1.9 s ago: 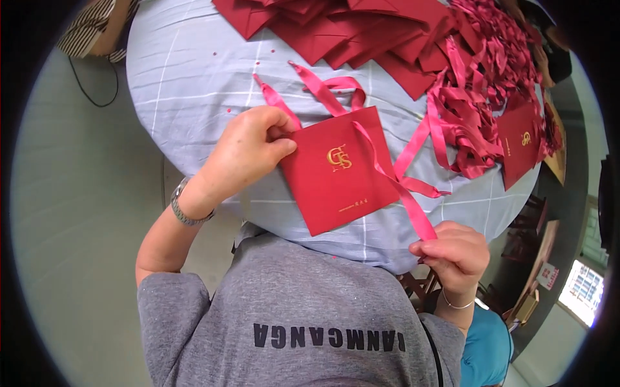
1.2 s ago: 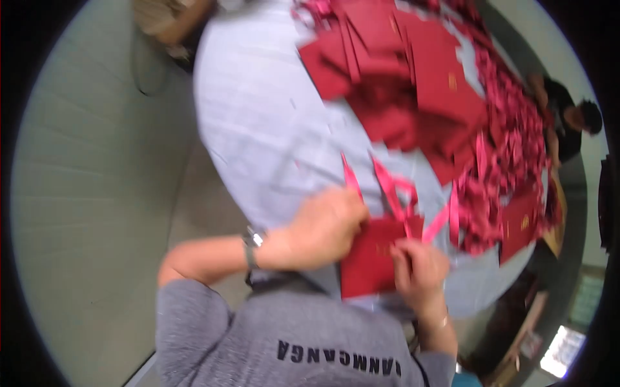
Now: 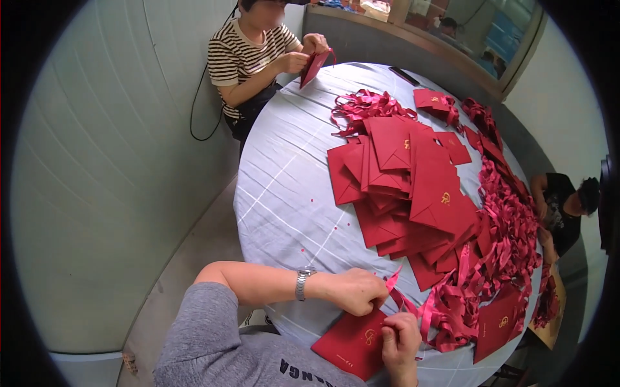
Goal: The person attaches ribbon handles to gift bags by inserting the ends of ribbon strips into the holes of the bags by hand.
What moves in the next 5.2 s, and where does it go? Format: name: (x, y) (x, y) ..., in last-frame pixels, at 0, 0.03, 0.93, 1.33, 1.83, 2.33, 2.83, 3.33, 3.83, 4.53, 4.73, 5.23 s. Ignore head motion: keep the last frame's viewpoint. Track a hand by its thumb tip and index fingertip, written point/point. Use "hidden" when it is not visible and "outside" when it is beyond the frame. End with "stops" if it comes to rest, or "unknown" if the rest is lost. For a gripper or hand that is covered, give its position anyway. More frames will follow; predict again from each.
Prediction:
red gift bag with gold logo: (356, 343) (357, 343) (358, 342) (358, 342) (355, 335) (347, 336) (351, 340) (351, 351) (352, 356) (350, 356) stops
pink satin ribbon strip: hidden hidden hidden hidden hidden hidden hidden hidden (389, 350) (385, 346) (384, 343) (382, 340)
left hand: (367, 305)/(373, 304) (368, 306)/(373, 305) (379, 307)/(383, 305) (377, 308)/(382, 306) (375, 297)/(377, 294) (365, 297)/(371, 294) (362, 309)/(366, 303) (354, 326)/(363, 319) (347, 326)/(353, 323) (341, 330)/(353, 326) (339, 329)/(351, 326) (343, 325)/(350, 319)
right hand: (380, 326)/(388, 324) (376, 327)/(385, 325) (376, 321)/(379, 320) (376, 322)/(376, 321) (369, 313)/(371, 309) (360, 318)/(363, 313) (373, 318)/(376, 315) (374, 336)/(376, 328) (362, 349)/(365, 346) (356, 340)/(361, 339) (356, 338)/(362, 337) (354, 335)/(355, 336)

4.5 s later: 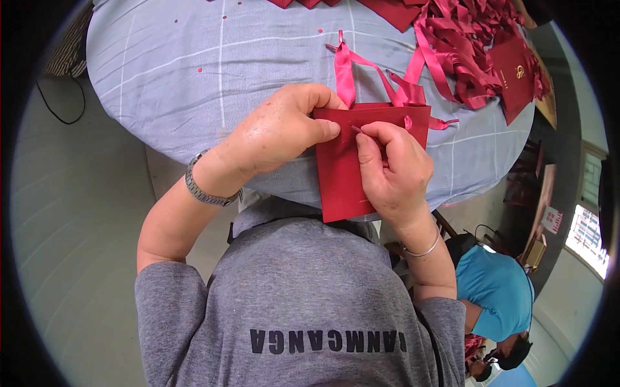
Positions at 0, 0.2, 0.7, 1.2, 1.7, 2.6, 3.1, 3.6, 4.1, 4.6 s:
red gift bag with gold logo: (368, 163) (368, 161) (362, 155) (367, 156) (369, 156) (378, 158) (364, 151) (357, 152) (354, 149) (360, 141)
pink satin ribbon strip: (408, 124) (403, 120) (397, 117) (395, 114) (401, 116) (395, 137) (372, 153) (371, 168) (340, 134) (335, 105)
left hand: (332, 133)/(343, 119) (329, 134)/(341, 120) (329, 126)/(332, 112) (325, 128)/(323, 115) (333, 133)/(338, 119) (316, 124)/(324, 123) (300, 124)/(311, 120) (296, 125)/(305, 123) (249, 80)/(249, 76) (254, 38)/(252, 35)
right hand: (362, 134)/(367, 129) (360, 132)/(366, 127) (353, 130)/(356, 130) (344, 126)/(350, 126) (349, 131)/(356, 110) (352, 169)/(364, 151) (376, 155)/(373, 156) (389, 151)/(379, 145) (380, 157)/(374, 151) (371, 162)/(371, 155)

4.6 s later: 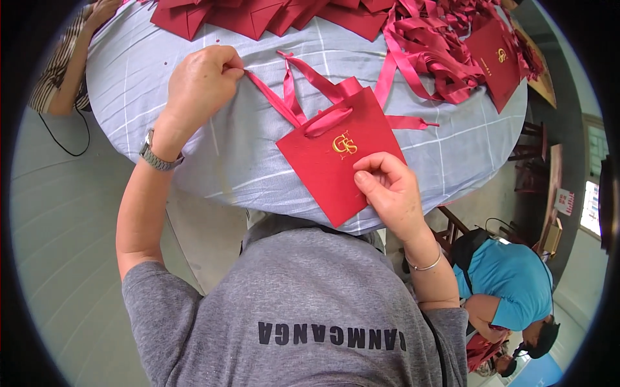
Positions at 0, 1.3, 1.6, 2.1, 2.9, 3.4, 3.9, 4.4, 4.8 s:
red gift bag with gold logo: (341, 155) (352, 198) (352, 173) (515, 60) (502, 74) stops
pink satin ribbon strip: (320, 123) (360, 175) (346, 139) (541, 31) hidden hidden hidden hidden hidden
red gift bag with gold logo: hidden hidden outside outside outside outside (269, 89) (276, 90) (274, 92)
pink satin ribbon strip: hidden hidden hidden hidden (400, 81) (391, 141) (397, 164) (408, 158) (416, 140)
left hand: (236, 71)/(234, 69) (340, 185)/(343, 177) (335, 155)/(337, 143) (300, 103)/(297, 78) (309, 127)/(309, 106) outside (336, 166)/(349, 165) (269, 67)/(263, 55) (267, 68)/(273, 40)
right hand: (357, 173)/(356, 166) (386, 105)/(381, 88) (380, 178)/(383, 151) (535, 71)/(536, 66) (408, 98)/(410, 89) (404, 171)/(415, 150) (402, 73)/(406, 72) (367, 74)/(375, 70) (335, 85)/(338, 79)

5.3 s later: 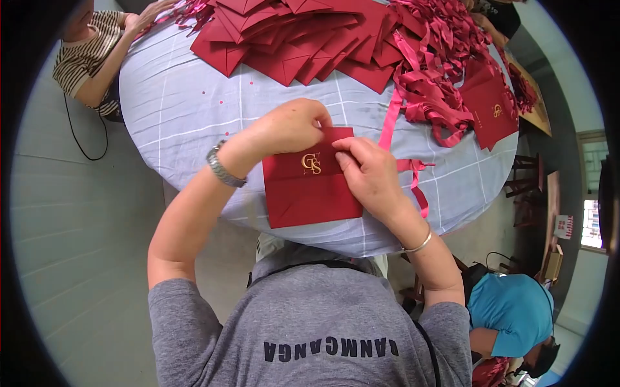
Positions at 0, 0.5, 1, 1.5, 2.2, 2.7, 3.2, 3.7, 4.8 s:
red gift bag with gold logo: (312, 177) (317, 180) (316, 179) (319, 176) (327, 187) (332, 183) (333, 185) stops
pink satin ribbon strip: (419, 196) (416, 193) (410, 179) (341, 144) (348, 149) (350, 143) (351, 149) (347, 146) (354, 138)
left hand: (320, 136)/(323, 127) (329, 141)/(332, 138) (326, 141)/(334, 140) (325, 144)/(331, 140) (332, 149)/(338, 144) (330, 145)/(335, 142) (335, 147)/(337, 145) (332, 147)/(338, 143) (340, 139)/(348, 137)
right hand: (341, 155)/(338, 145) (346, 156)/(347, 147) (347, 153)/(348, 146) (347, 148)/(346, 140) (355, 152)/(354, 148) (355, 146)/(359, 143) (355, 154)/(355, 147) (353, 150)/(355, 146) (355, 152)/(361, 141)

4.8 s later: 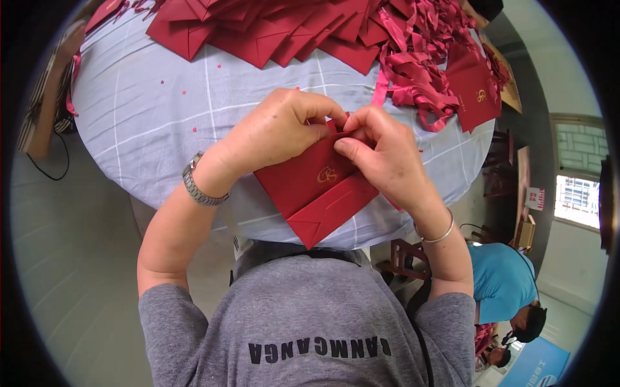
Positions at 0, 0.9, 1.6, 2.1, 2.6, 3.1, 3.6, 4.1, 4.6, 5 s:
red gift bag with gold logo: (320, 182) (326, 191) (326, 187) (326, 187) (328, 185) (326, 177) (328, 180) (330, 181) (319, 198) (317, 196)
pink satin ribbon strip: (341, 126) (321, 128) (342, 147) (362, 169) (356, 169) (385, 175) (380, 167) (348, 158) (323, 132) (339, 150)
left hand: (325, 127)/(334, 124) (288, 108)/(285, 103) (277, 174)/(275, 157) (275, 172)/(271, 159) (276, 169)/(268, 159) (277, 148)/(273, 140) (278, 151)/(285, 137) (283, 152)/(287, 137) (286, 163)/(290, 156) (280, 167)/(284, 163)
right hand: (341, 141)/(348, 129) (339, 157)/(348, 138) (375, 164)/(363, 137) (445, 212)/(446, 193) (403, 185)/(398, 173) (426, 249)/(422, 233) (394, 231)/(388, 218) (352, 208)/(340, 204) (313, 172)/(317, 169) (307, 177)/(310, 178)

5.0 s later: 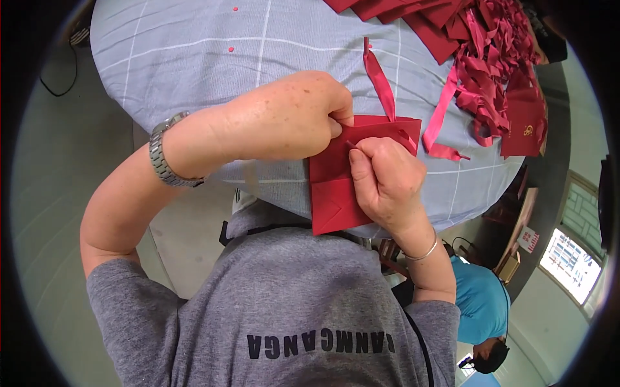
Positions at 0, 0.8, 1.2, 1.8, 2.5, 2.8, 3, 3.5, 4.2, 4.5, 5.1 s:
red gift bag with gold logo: (360, 174) (365, 164) (371, 157) (363, 165) (362, 167) (363, 167) (359, 167) (364, 165) (371, 163) (365, 160) (364, 159)
pink satin ribbon strip: (401, 133) (402, 124) (402, 115) (407, 129) (408, 130) (406, 128) (399, 122) (376, 80) (403, 149) (406, 142) (377, 169)
left hand: (329, 128)/(332, 125) (327, 124)/(334, 118) (328, 117)/(335, 113) (323, 128)/(327, 122) (322, 131)/(332, 128) (322, 129)/(336, 125) (323, 129)/(342, 120) (328, 129)/(348, 118) (315, 129)/(326, 131) stops
right hand: (356, 150)/(359, 152) (345, 138)/(355, 140) (345, 130)/(351, 132) (356, 152)/(362, 148) (356, 147)/(362, 149) (355, 145)/(359, 146) (353, 136)/(358, 140) (349, 132)/(363, 114) (347, 193)/(364, 161) (387, 181)/(381, 166) (397, 165)/(402, 168)

